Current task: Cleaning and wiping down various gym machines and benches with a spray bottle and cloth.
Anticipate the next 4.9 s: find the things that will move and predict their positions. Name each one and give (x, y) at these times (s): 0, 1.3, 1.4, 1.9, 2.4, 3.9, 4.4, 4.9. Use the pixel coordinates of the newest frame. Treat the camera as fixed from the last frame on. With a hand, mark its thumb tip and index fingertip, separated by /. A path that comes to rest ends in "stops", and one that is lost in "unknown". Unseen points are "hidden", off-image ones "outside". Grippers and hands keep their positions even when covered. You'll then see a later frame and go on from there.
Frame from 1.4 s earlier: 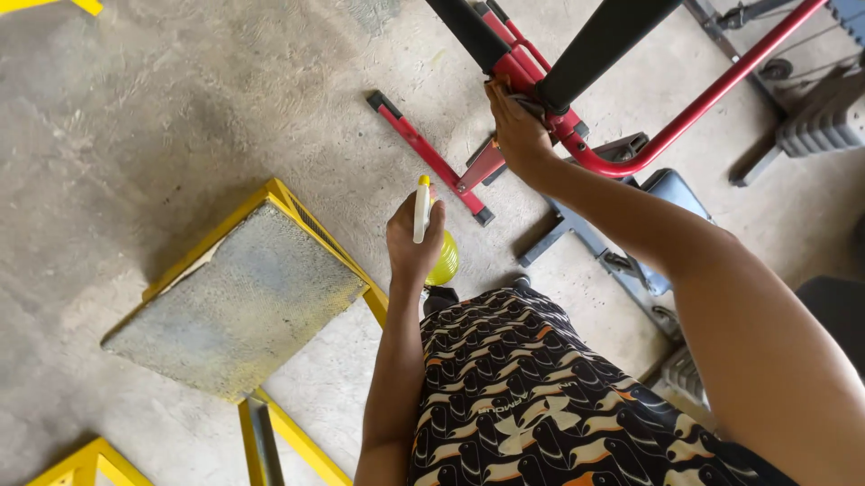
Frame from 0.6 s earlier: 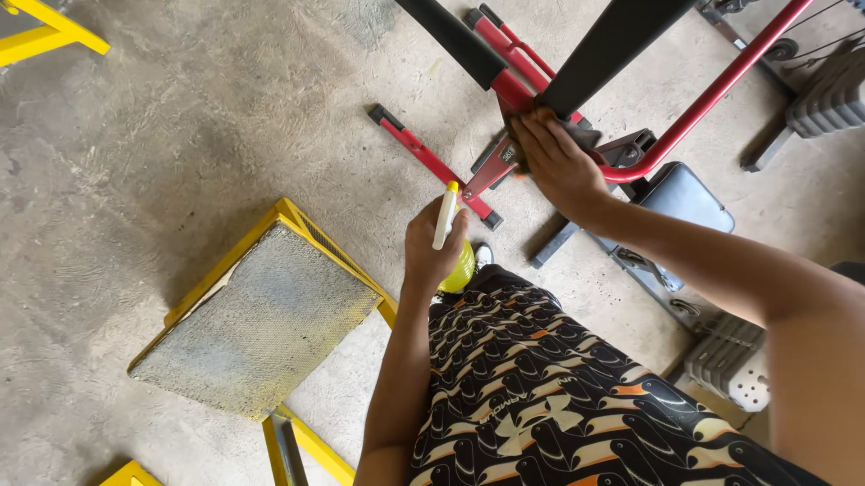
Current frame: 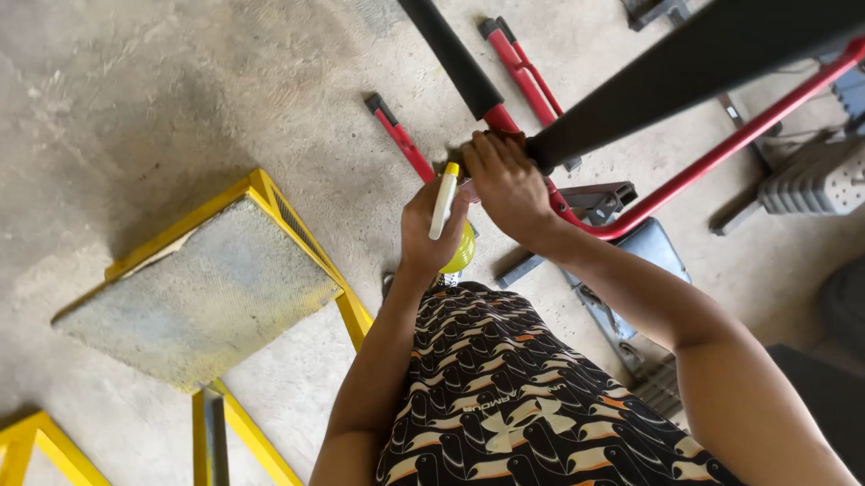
yellow spray bottle with white trigger head: (450, 229) (316, 19) (313, 13) outside outside (382, 44) (425, 106) (445, 191)
dark brown cleaning cloth: (495, 151) (456, 54) (453, 52) (442, 46) outside (487, 184) (492, 156) (510, 143)
left hand: (463, 195)/(457, 180) outside outside outside outside (417, 35)/(433, 31) (461, 95)/(472, 87) (469, 169)/(470, 166)
right hand: (484, 165)/(473, 145) (431, 73)/(424, 20) (425, 68)/(419, 16) (412, 72)/(388, 23) outside (476, 207)/(473, 163) (504, 189)/(496, 150) (505, 173)/(505, 138)

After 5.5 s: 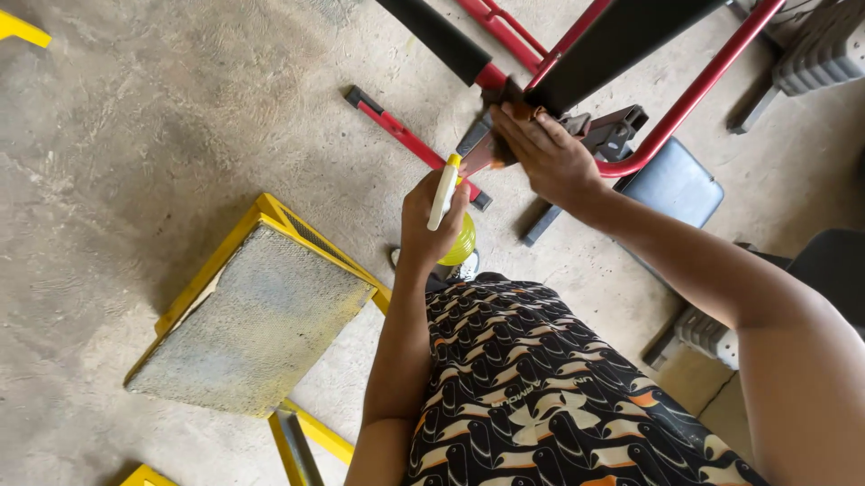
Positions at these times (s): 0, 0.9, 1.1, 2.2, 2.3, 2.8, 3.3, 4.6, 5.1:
yellow spray bottle with white trigger head: (451, 220) (433, 229) (437, 227) (426, 223) (424, 220) (417, 192) (403, 177) (363, 136) (358, 138)
dark brown cleaning cloth: (516, 124) (501, 142) (497, 144) (457, 164) (448, 168) (460, 157) (417, 150) (383, 109) (372, 120)
left hand: (465, 186)/(462, 169) (439, 202)/(436, 193) (438, 203)/(436, 202) (425, 205)/(424, 204) (422, 202)/(423, 200) (420, 171)/(415, 176) (405, 160)/(399, 165) (362, 122)/(361, 124) (358, 125)/(359, 128)
right hand: (523, 144)/(499, 116) (500, 150)/(481, 135) (482, 156)/(473, 139) (453, 181)/(443, 174) (448, 178)/(439, 167) (462, 151)/(469, 141) (417, 143)/(418, 133) (382, 115)/(387, 98) (386, 132)/(373, 111)

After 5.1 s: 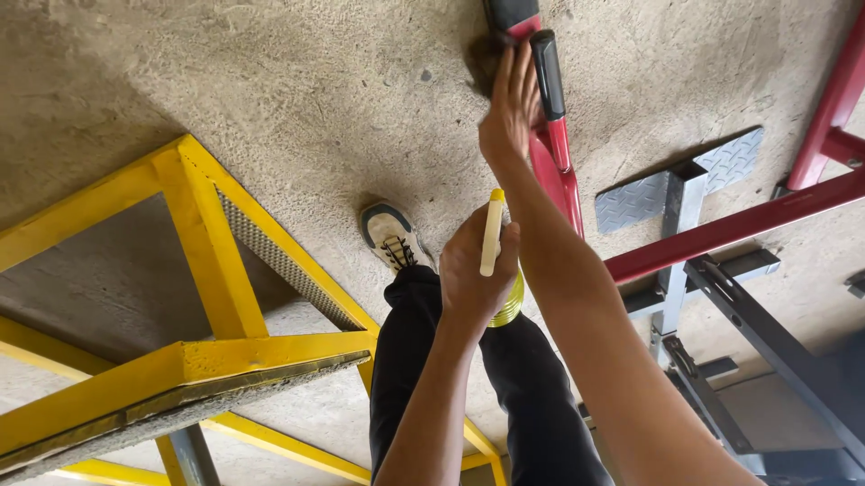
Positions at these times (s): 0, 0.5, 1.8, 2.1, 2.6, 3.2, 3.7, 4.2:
yellow spray bottle with white trigger head: (496, 265) (502, 262) (533, 323) (522, 343) (509, 334) (529, 360) (563, 381) (568, 379)
dark brown cleaning cloth: (495, 65) (508, 36) (533, 146) (542, 201) (523, 178) (528, 222) (586, 276) (559, 271)
left hand: (512, 224)/(504, 215) (519, 224)/(507, 208) (554, 294)/(540, 278) (540, 319)/(526, 300) (524, 319)/(515, 298) (543, 344)/(540, 321) (579, 368)/(577, 346) (580, 370)/(579, 348)
right hand: (510, 115)/(511, 46) (506, 93)/(523, 33) (527, 181)/(546, 148) (528, 226)/(554, 194) (523, 207)/(533, 164) (531, 246)/(547, 212) (571, 294)/(587, 269) (546, 290)/(559, 256)

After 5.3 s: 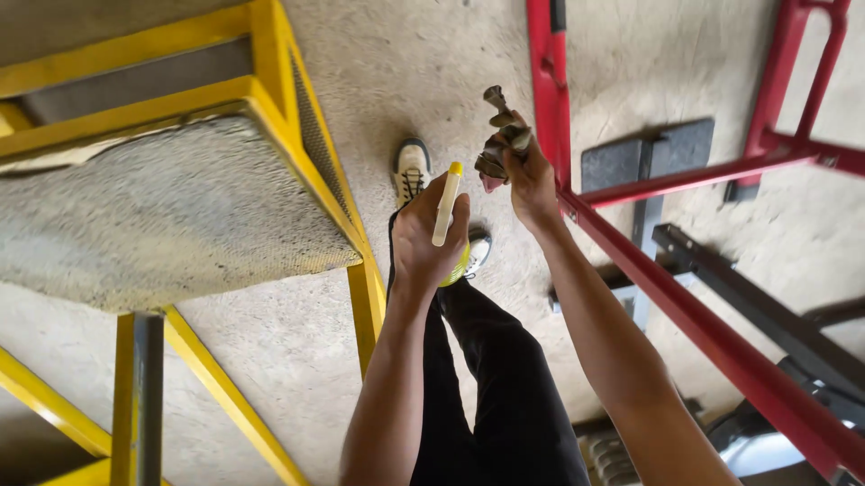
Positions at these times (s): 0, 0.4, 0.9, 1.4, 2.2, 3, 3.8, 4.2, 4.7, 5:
yellow spray bottle with white trigger head: (450, 232) (362, 312) (49, 379) hidden hidden hidden hidden hidden hidden hidden
dark brown cleaning cloth: (501, 140) (497, 133) (568, 15) hidden hidden hidden hidden hidden hidden hidden
left hand: (463, 195)/(456, 173) (366, 260)/(354, 227) (5, 284)/(36, 245) unknown
right hand: (507, 151)/(510, 121) (508, 143)/(498, 121) (591, 18)/(574, 12) unknown

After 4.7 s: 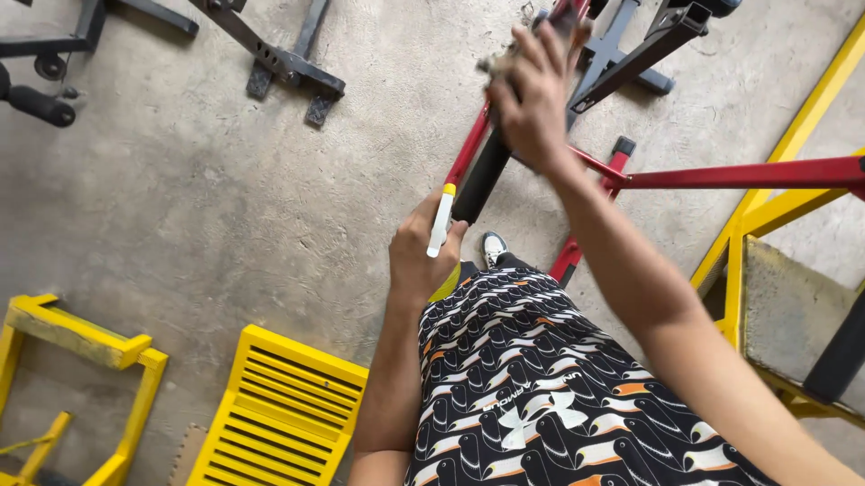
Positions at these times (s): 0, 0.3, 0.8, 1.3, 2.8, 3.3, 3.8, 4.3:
yellow spray bottle with white trigger head: (442, 248) (424, 242) (426, 224) (539, 166) (699, 68) (659, 96) (590, 140) (572, 149)
dark brown cleaning cloth: (527, 57) (485, 158) (510, 119) (580, 29) outside outside outside outside
left hand: (464, 227)/(446, 188) (455, 226)/(440, 199) (465, 194)/(451, 182) (601, 113)/(567, 109) (733, 12)/(708, 20) (684, 56)/(666, 54) (612, 96)/(598, 102) (599, 111)/(589, 111)
right hand: (491, 92)/(496, 84) (478, 168)/(474, 134) (485, 144)/(515, 95) (577, 28)/outside outside outside (600, 4)/outside outside

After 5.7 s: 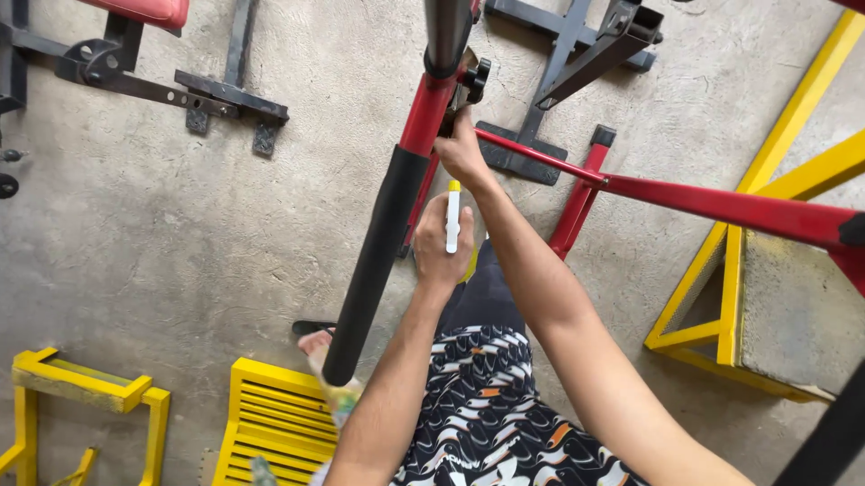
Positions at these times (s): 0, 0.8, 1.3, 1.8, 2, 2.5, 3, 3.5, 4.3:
yellow spray bottle with white trigger head: (457, 239) (454, 201) (444, 193) (452, 179) (465, 183) (486, 188) (472, 190) (453, 205) (435, 222)
dark brown cleaning cloth: (461, 92) (449, 98) (453, 110) (468, 125) (477, 135) (564, 166) (560, 163) (523, 148) (425, 185)
left hand: (465, 207)/(454, 193) (462, 177)/(454, 171) (450, 174)/(446, 166) (459, 163)/(454, 159) (471, 169)/(467, 161) (493, 176)/(491, 168) (478, 179)/(476, 170) (458, 191)/(455, 187) (439, 207)/(433, 206)
right hand: (427, 131)/(440, 102) (436, 128)/(447, 92) (433, 130)/(444, 109) (458, 139)/(458, 114) (481, 146)/(475, 119) (545, 168)/(560, 151) (555, 177)/(553, 151) (511, 160)/(512, 133) (431, 204)/(416, 197)

